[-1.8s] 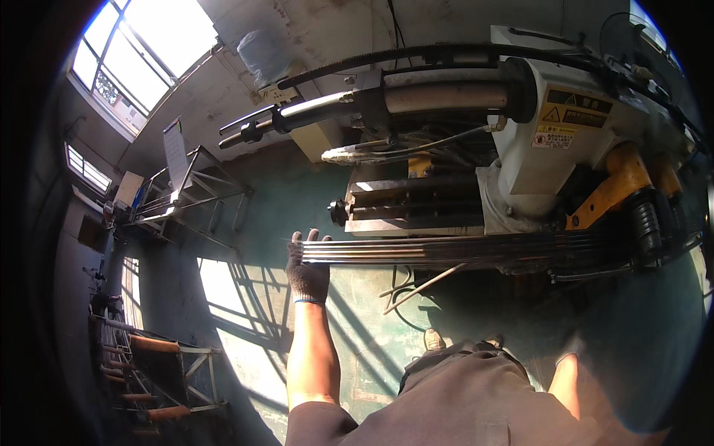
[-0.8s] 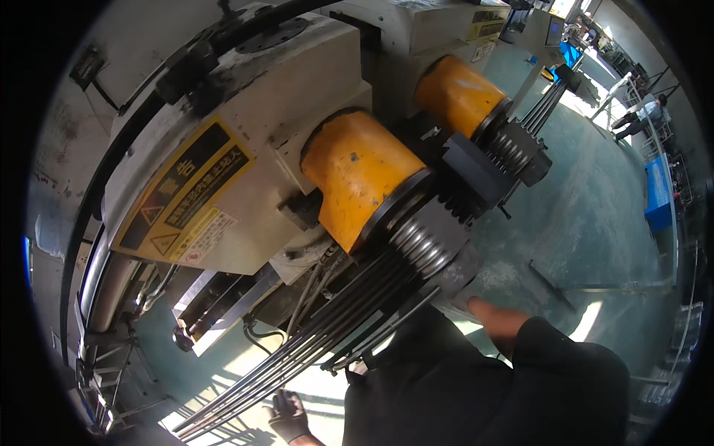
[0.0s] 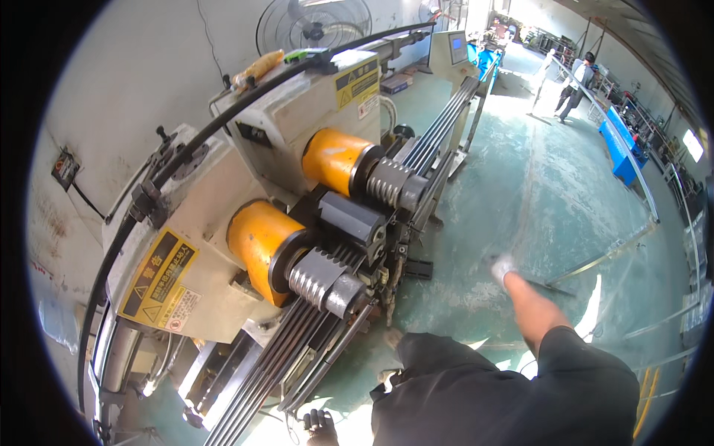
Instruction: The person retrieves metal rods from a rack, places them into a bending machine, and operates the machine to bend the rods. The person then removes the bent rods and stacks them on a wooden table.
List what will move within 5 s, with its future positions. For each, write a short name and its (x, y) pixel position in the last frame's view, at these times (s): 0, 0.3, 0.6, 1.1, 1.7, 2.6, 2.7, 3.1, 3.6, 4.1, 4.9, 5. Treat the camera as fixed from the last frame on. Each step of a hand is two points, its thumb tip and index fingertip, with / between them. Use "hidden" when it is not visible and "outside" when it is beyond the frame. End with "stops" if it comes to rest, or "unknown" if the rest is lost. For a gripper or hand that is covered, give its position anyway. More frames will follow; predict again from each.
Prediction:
bundle of dark metal rods: (340, 262) (340, 262) (336, 261) (349, 260) (374, 247) (376, 261) (378, 261) (376, 257) (372, 254) (371, 255) stops
left hand: (298, 419)/(306, 417) (256, 417)/(263, 412) (208, 422)/(215, 414) (118, 443)/(121, 431) unknown
right hand: (482, 261)/(486, 263) (461, 151)/(464, 151) (421, 143)/(424, 124) (431, 86)/(438, 69) outside outside outside outside outside outside outside outside

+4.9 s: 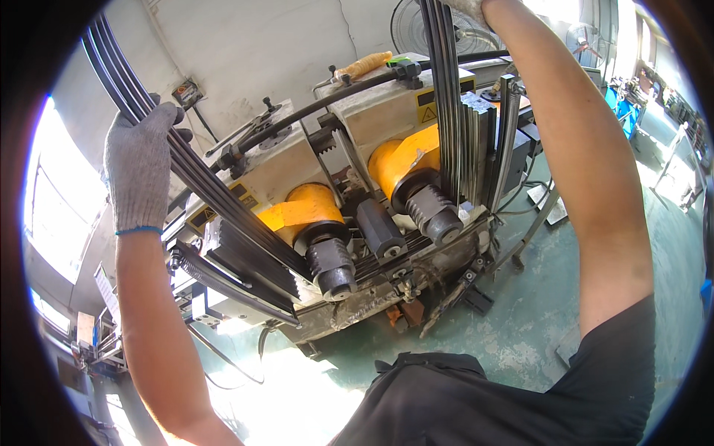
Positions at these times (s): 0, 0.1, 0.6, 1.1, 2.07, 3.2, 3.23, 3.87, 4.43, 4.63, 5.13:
bundle of dark metal rods: (370, 265) (371, 266) (368, 260) (377, 259) (321, 428) hidden hidden hidden hidden hidden hidden
left hand: (168, 105)/(158, 106) (169, 105)/(160, 108) (191, 107)/(179, 105) (179, 105)/(174, 107) (185, 420)/(167, 410) unknown
right hand: outside outside outside outside/(430, 1) (312, 272)/(300, 250) unknown

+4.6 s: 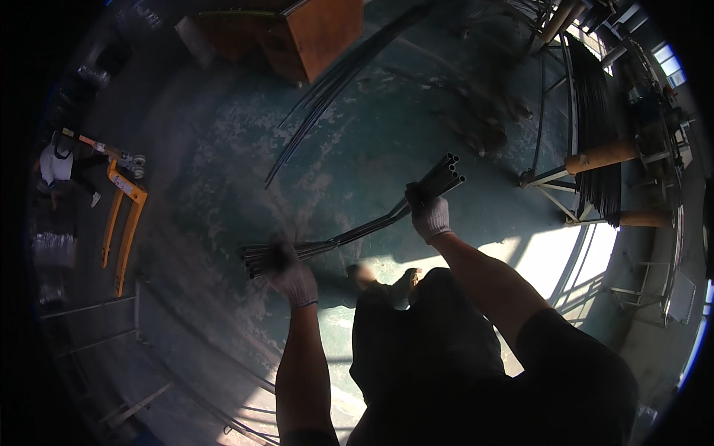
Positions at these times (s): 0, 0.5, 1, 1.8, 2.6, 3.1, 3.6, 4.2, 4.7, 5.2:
bundle of dark metal rods: (364, 231) (350, 179) (350, 173) (343, 182) (343, 183) (342, 181) (344, 183) (346, 176) (343, 171) (333, 171)
left hand: (282, 242)/(273, 239) (298, 211)/(295, 211) (301, 218)/(298, 215) (293, 219)/(291, 219) (293, 218)/(291, 217) (292, 216)/(290, 215) (292, 217)/(290, 216) (289, 218)/(287, 218) stops
right hand: (407, 192)/(409, 190) (398, 176)/(398, 173) (408, 171)/(406, 165) (395, 174)/(395, 167) (394, 172)/(394, 167) (393, 171)/(392, 167) (393, 173)/(393, 171) (386, 163)/(388, 157) (386, 164)/(386, 157) (393, 156)/(399, 147)

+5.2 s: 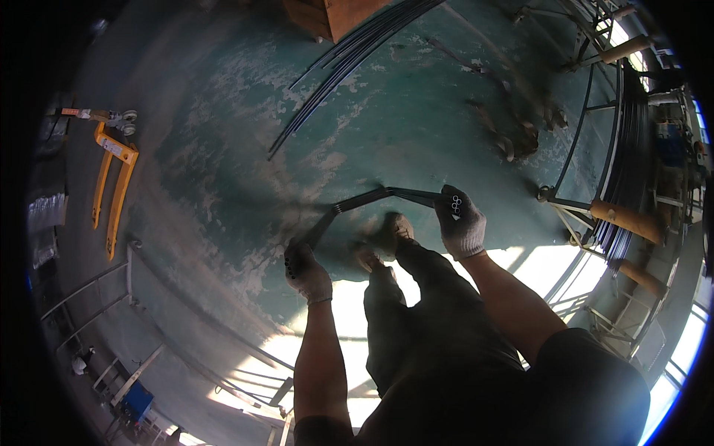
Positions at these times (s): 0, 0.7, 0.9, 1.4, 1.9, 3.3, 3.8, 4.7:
right hand: (439, 202)/(447, 189) (450, 189)/(448, 191) (453, 188)/(447, 187) (453, 196)/(455, 186) (447, 167)/(450, 166) (306, 281)/(306, 269) (433, 190)/(439, 179) (454, 196)/(459, 198)

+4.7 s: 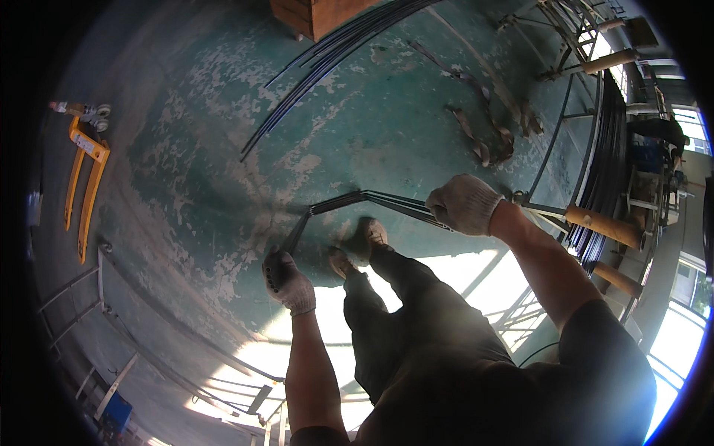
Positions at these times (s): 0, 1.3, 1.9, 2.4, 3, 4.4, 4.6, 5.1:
bundle of dark metal rods: (336, 202) (348, 199) (351, 199) (339, 203) (340, 204) (337, 213) (336, 211) (338, 195)
left hand: (279, 256)/(279, 250) (275, 250)/(273, 247) (271, 248)/(267, 245) (275, 250)/(270, 243) (276, 252)/(269, 243) (280, 246)/(274, 240) (282, 247)/(276, 240) (279, 242)/(274, 235)
right hand: (439, 207)/(443, 208) (422, 204)/(429, 187) (414, 200)/(420, 188) stops

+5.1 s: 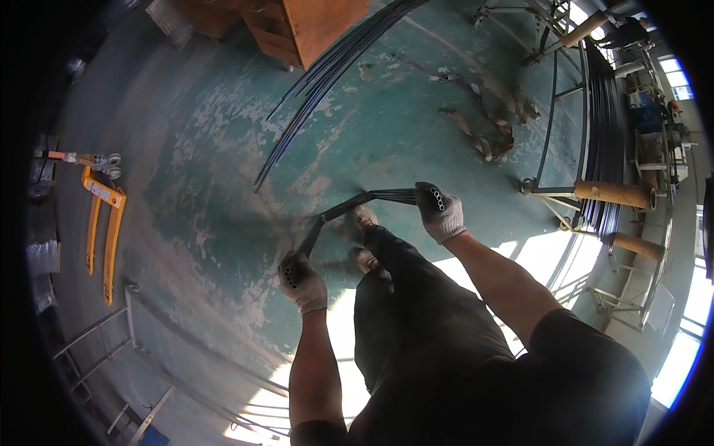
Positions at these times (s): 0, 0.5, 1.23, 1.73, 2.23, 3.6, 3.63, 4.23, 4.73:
bundle of dark metal rods: (346, 206) (355, 204) (523, 193) (586, 150) (598, 133) (586, 126) (587, 123) (611, 53) (611, 53)
single U-shaped metal rod: hidden hidden hidden hidden hidden (589, 90) (588, 87) (556, 8) outside
left hand: (299, 257)/(293, 251) (289, 241)/(288, 240) (488, 137)/(482, 131) (578, 105)/(578, 100) (600, 100)/(602, 98) (596, 86)/(596, 86) (595, 81)/(594, 80) outside outside
right hand: (419, 197)/(418, 191) (413, 185)/(413, 179) (578, 213)/(574, 212) (619, 194)/(616, 194) (619, 168)/(617, 170) (623, 158)/(615, 156) (628, 155)/(621, 153) (591, 2)/outside outside

